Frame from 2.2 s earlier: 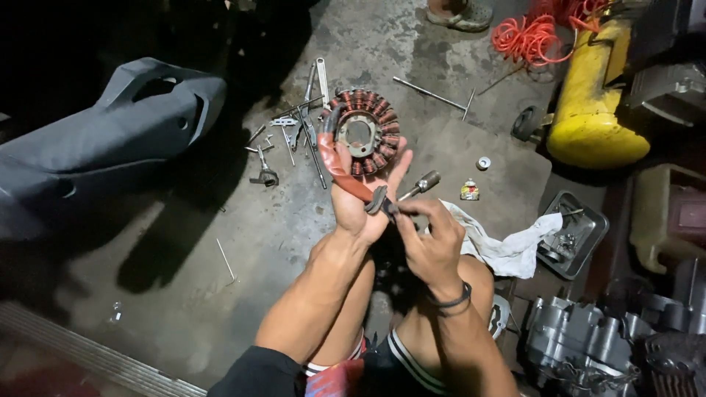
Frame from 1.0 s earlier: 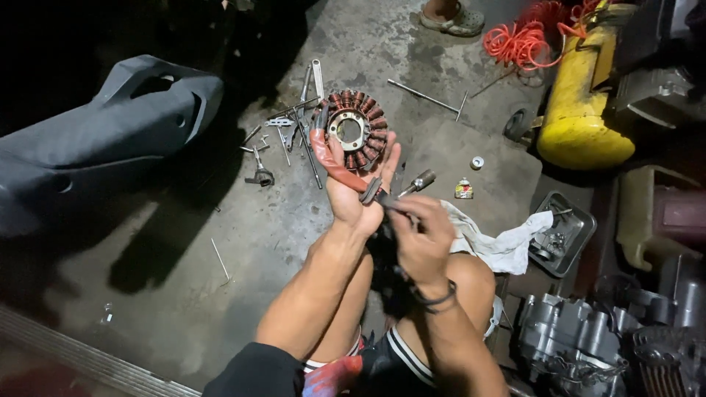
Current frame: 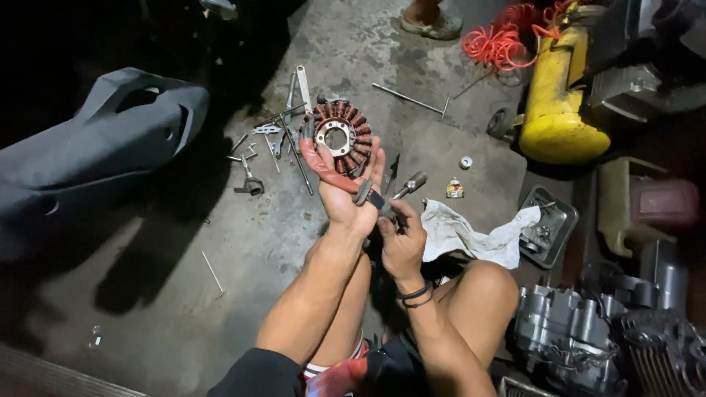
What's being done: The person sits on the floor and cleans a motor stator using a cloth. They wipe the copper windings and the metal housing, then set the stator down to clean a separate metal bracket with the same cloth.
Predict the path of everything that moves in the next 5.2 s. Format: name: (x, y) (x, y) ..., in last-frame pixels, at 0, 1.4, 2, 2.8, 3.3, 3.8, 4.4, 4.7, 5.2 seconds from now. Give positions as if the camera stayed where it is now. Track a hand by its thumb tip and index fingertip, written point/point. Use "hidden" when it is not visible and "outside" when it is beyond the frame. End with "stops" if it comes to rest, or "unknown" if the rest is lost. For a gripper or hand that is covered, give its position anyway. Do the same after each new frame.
copper-wound motor stator: (338, 138) (427, 148) (430, 155) stops
black sleeved stator cable: (376, 201) (464, 193) (453, 219) (441, 242) (440, 227) (435, 232) (433, 233) (441, 229) (441, 216)
dark grey rag: (390, 214) (444, 226) (448, 244) (434, 233) (451, 237) (444, 209) (439, 203) (447, 208) (442, 234)
left hand: (312, 143)/(337, 135) (426, 156)/(427, 161) (448, 211)/(433, 199) (441, 259)/(440, 252) (438, 249)/(438, 252) (438, 251)/(429, 252) (437, 253)/(427, 255) (438, 251)/(428, 256) (435, 244)/(430, 253)
right hand: (383, 218)/(395, 200) (464, 198)/(467, 192) (461, 211)/(462, 202) (441, 220)/(451, 216) (449, 234)/(453, 222) (438, 211)/(449, 208) (435, 211)/(443, 204) (450, 198)/(452, 200) (439, 229)/(439, 220)

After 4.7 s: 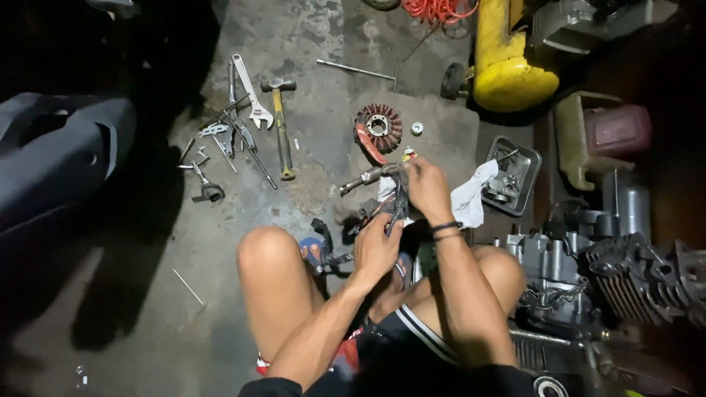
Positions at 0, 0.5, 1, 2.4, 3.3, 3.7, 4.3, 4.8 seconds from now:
black sleeved stator cable: (400, 201) (397, 188) (394, 208) (395, 191) (384, 189) (384, 194) (388, 193) (393, 198)
dark grey rag: (404, 179) (401, 206) (400, 202) (401, 222) (390, 208) (404, 192) (395, 200) (394, 189)
left hand: (400, 224)/(393, 230) (395, 218)/(393, 228) (397, 223)/(389, 226) (386, 211)/(390, 214) (375, 218)/(380, 228) (378, 218)/(378, 224) (387, 216)/(386, 227) (394, 215)/(384, 226)
right hand: (405, 168)/(408, 169) (396, 202)/(396, 192) (402, 204)/(405, 202) (407, 212)/(404, 207) (396, 198)/(392, 208) (415, 172)/(429, 163) (396, 181)/(394, 185) (393, 171)/(385, 177)

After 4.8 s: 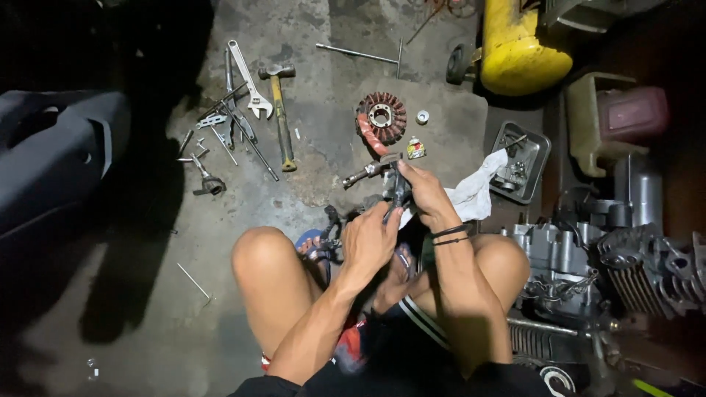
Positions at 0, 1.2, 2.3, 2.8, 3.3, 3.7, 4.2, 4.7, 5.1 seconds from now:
dark grey rag: (398, 182) (387, 172) (409, 167) (415, 184) (401, 168) (405, 172) (407, 170) (426, 177) (500, 175)
left hand: (399, 211)/(388, 222) (397, 214)/(385, 217) (401, 215)/(387, 219) (403, 210)/(389, 218) (405, 213)/(390, 223) (404, 213)/(390, 222) (404, 213)/(391, 222) (398, 213)/(395, 222) (388, 203)/(384, 207)
right hand: (397, 163)/(389, 170) (391, 172)/(397, 171) (400, 171)/(421, 166) (407, 166)/(402, 172) (403, 165)/(407, 152) (403, 166)/(408, 156) (403, 168)/(408, 153) (427, 155)/(428, 152) (505, 165)/(516, 153)

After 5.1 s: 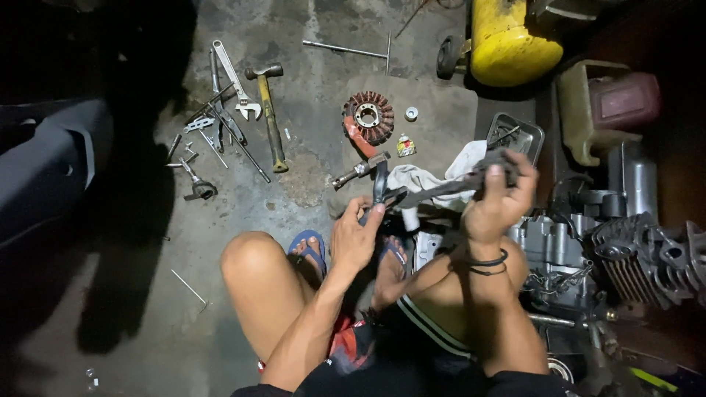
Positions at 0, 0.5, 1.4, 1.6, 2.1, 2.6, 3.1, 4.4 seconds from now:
dark grey rag: (489, 173) (446, 182) (472, 84) (512, 82) (394, 212) (392, 204) (397, 207) (395, 193)
white cloth: (441, 180) (441, 180) (448, 153) (464, 147) stops
right hand: (494, 162)/(505, 150) (434, 198)/(447, 173) (469, 102)/(467, 79) (520, 89)/(518, 65) (391, 203)/(392, 194) (386, 196)/(385, 192) (391, 198)/(389, 191) (379, 191)/(387, 183)

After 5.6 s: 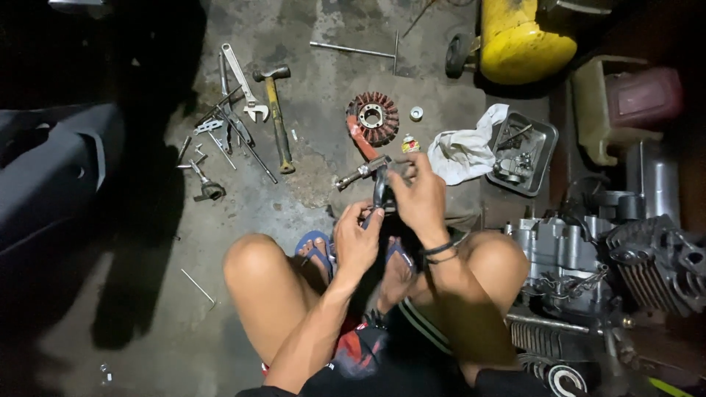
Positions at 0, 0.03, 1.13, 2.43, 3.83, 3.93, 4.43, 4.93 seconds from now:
black sleeved stator cable: (381, 190) (381, 188) (378, 167) (378, 170) (378, 166) (381, 167) (375, 161) (380, 167)
dark grey rag: (400, 171) (404, 171) (392, 183) (443, 167) (418, 199) (418, 200) (394, 176) (396, 176)
left hand: (381, 210)/(374, 206) (380, 210)/(373, 205) (383, 193)/(373, 187) (383, 195)/(380, 193) (387, 189)/(385, 194) (387, 190)/(384, 194) (381, 183)/(377, 191) (389, 185)/(385, 189)
right hand: (388, 176)/(400, 158) (389, 174)/(400, 160) (392, 182)/(411, 195) (441, 163)/(445, 146) (413, 196)/(414, 197) (410, 203)/(410, 199) (390, 185)/(389, 184) (386, 186)/(389, 193)

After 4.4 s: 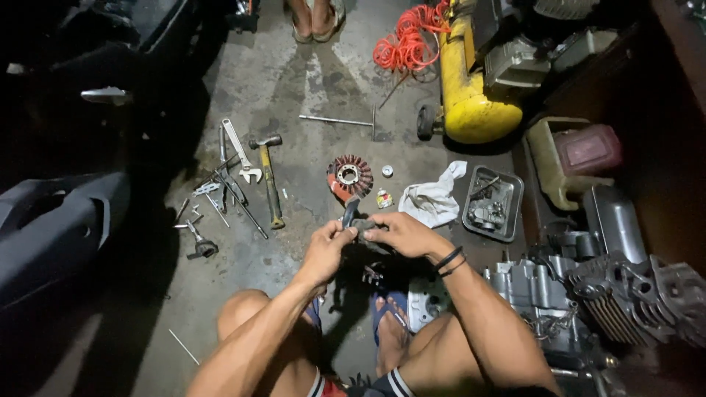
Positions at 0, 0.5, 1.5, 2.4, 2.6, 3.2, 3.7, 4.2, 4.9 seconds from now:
dark grey rag: (367, 227) (370, 227) (377, 235) (393, 230) (392, 227) (372, 232) (399, 230) (416, 216) (393, 258)
right hand: (364, 236)/(364, 235) (360, 237)/(365, 243) (375, 237)/(379, 233) (398, 233)/(403, 237) (391, 232)/(387, 223) (378, 242)/(382, 236) (406, 224)/(397, 213) (428, 206)/(412, 191) (373, 243)/(365, 240)

